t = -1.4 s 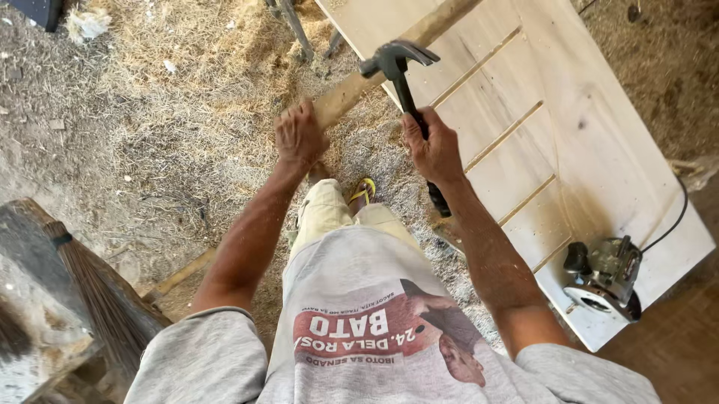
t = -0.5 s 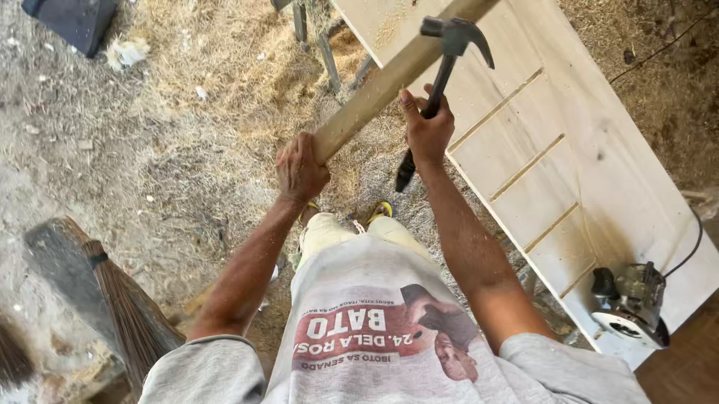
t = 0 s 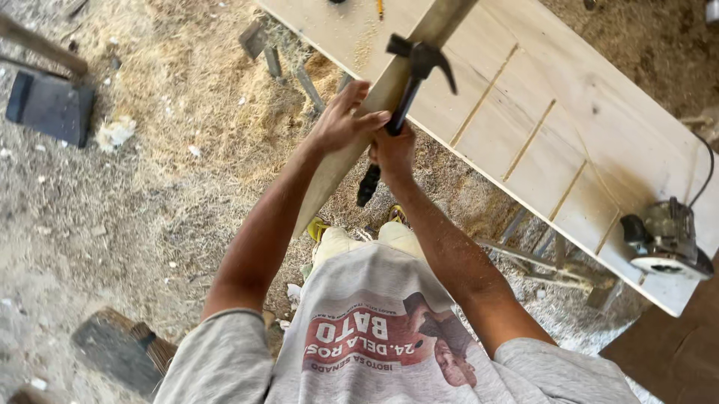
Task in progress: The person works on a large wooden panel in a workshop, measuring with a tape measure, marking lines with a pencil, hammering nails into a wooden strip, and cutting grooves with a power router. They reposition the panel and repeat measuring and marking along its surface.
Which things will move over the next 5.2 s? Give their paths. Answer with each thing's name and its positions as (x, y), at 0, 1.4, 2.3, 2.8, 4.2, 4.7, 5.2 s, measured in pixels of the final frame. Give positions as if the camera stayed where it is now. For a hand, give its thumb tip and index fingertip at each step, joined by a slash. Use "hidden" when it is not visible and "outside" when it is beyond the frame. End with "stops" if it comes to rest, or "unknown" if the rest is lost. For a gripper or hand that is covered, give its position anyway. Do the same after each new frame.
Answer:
black claw hammer: (404, 103) (655, 120) (497, 109) (496, 120) (506, 145) stops
long wooden strip: (380, 103) (492, 69) (478, 79) (436, 49) (484, 94) stops
green and black tape measure: (336, 1) (336, 1) (336, 1) (336, 1) (336, 1) outside (406, 83)
short yellow pencil: (380, 9) (380, 9) (380, 9) (380, 9) (428, 58) (415, 69) (439, 107)
left hand: (383, 119)/(359, 86) (454, 109)/(448, 84) (443, 123)/(437, 100) (456, 32)/(454, 41) (428, 58)/(422, 55) outside (416, 86)/(416, 83)
right hand: (373, 122)/(374, 127) (616, 126)/(592, 128) (516, 118)/(517, 131) (500, 112)/(515, 112) (430, 39)/(428, 43) (414, 51)/(410, 55) (433, 89)/(435, 94)

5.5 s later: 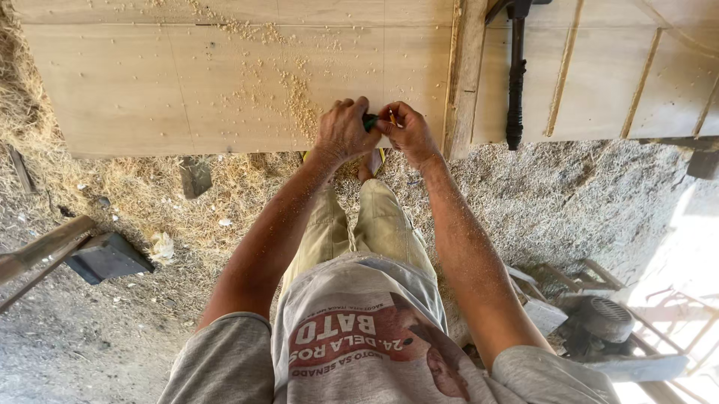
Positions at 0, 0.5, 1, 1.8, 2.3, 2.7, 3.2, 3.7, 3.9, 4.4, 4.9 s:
green and black tape measure: (366, 121) (303, 102) (313, 103) (314, 103) (314, 105) stops
short yellow pencil: (393, 119) (411, 95) (408, 96) (405, 100) (406, 101) (399, 114) (361, 133) (375, 128) (363, 129) (351, 129) (352, 129)
left hand: (378, 116)/(365, 111) (333, 101)/(295, 75) (339, 98)/(304, 95) (333, 102)/(302, 98) (338, 105)/(301, 99) (319, 96)/(302, 98) (336, 100)/(303, 96) (330, 102)/(303, 96) (330, 103)/(304, 96) (327, 97)/(303, 95) (323, 95)/(305, 93)
right hand: (374, 120)/(375, 113) (388, 87)/(401, 83) (385, 89)/(396, 81) (378, 98)/(400, 88) (375, 94)/(401, 83) (387, 92)/(380, 96) (353, 110)/(358, 112) (368, 109)/(376, 110) (354, 115)/(362, 114) (341, 112)/(348, 114) (344, 113)/(352, 113)

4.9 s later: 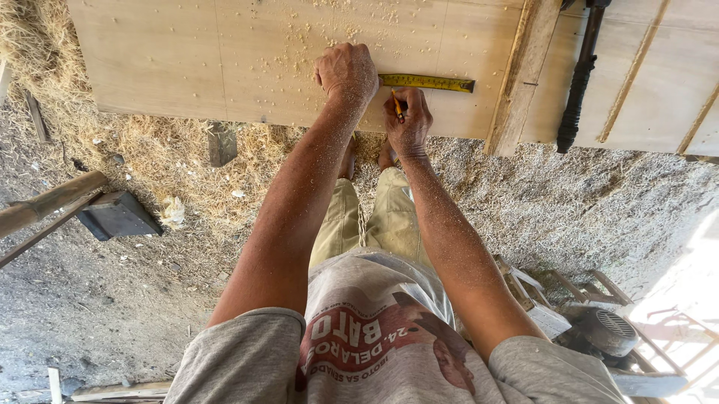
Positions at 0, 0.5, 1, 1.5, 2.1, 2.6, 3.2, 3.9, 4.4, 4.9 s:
green and black tape measure: (364, 77) (364, 77) (364, 76) (363, 74) outside outside stops
short yellow pencil: (397, 107) (397, 106) (397, 106) (420, 114) (455, 35) (455, 5) stops
left hand: (369, 66)/(350, 61) (368, 62)/(344, 64) (367, 64)/(343, 63) (382, 79)/(352, 64) outside outside outside stops
right hand: (389, 88)/(399, 89) (387, 87)/(396, 86) (388, 86)/(398, 87) (414, 96)/(422, 101) (447, 13)/(457, 16) outside stops

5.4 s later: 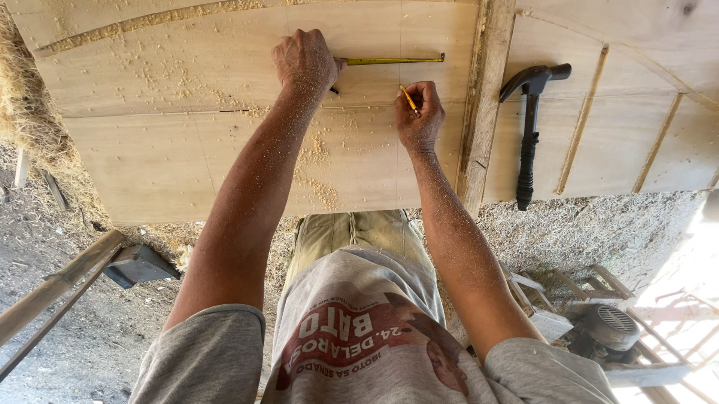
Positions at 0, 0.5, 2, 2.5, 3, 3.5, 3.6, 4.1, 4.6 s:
long wooden strip: (488, 97) (488, 97) (488, 97) (488, 97) (488, 97) (488, 97) (488, 97) (488, 97) (470, 82)
green and black tape measure: (325, 64) (325, 64) (328, 62) (328, 61) (329, 60) (250, 87) (224, 108) (188, 160) (188, 160)
short yellow pencil: (409, 100) (398, 100) (362, 82) (362, 81) (363, 83) (421, 130) (422, 134) (468, 184) (565, 166)
left hand: (352, 57)/(313, 53) (349, 58)/(311, 53) (343, 54)/(311, 49) (343, 55)/(309, 48) (344, 54)/(308, 45) (270, 56)/(230, 64) (244, 75)/(197, 84) (391, 159)/(360, 133) (492, 178)/(450, 145)
right hand: (399, 83)/(408, 88) (389, 83)/(397, 85) (351, 65)/(362, 62) (350, 64)/(361, 61) (351, 64)/(360, 63) (418, 111)/(423, 94) (412, 131)/(420, 101) (462, 173)/(471, 167) (547, 156)/(561, 152)

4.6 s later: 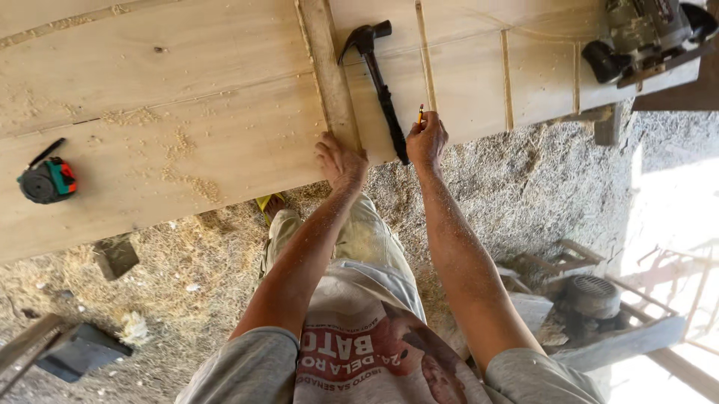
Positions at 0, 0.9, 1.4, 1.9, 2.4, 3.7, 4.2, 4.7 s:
black claw hammer: (380, 85) (367, 84) (273, 100) (267, 110) stops
long wooden strip: (329, 70) (179, 127) (218, 108) (223, 110) (223, 115) (221, 120) stops
left hand: (372, 147)/(321, 125) (230, 195)/(192, 192) (251, 182)/(204, 174) (256, 185)/(212, 176) (254, 185)/(209, 176) (250, 185)/(204, 172) stops
right hand: (413, 115)/(421, 107) (357, 99)/(375, 90) (266, 113)/(280, 105) (260, 122)/(276, 113) stops

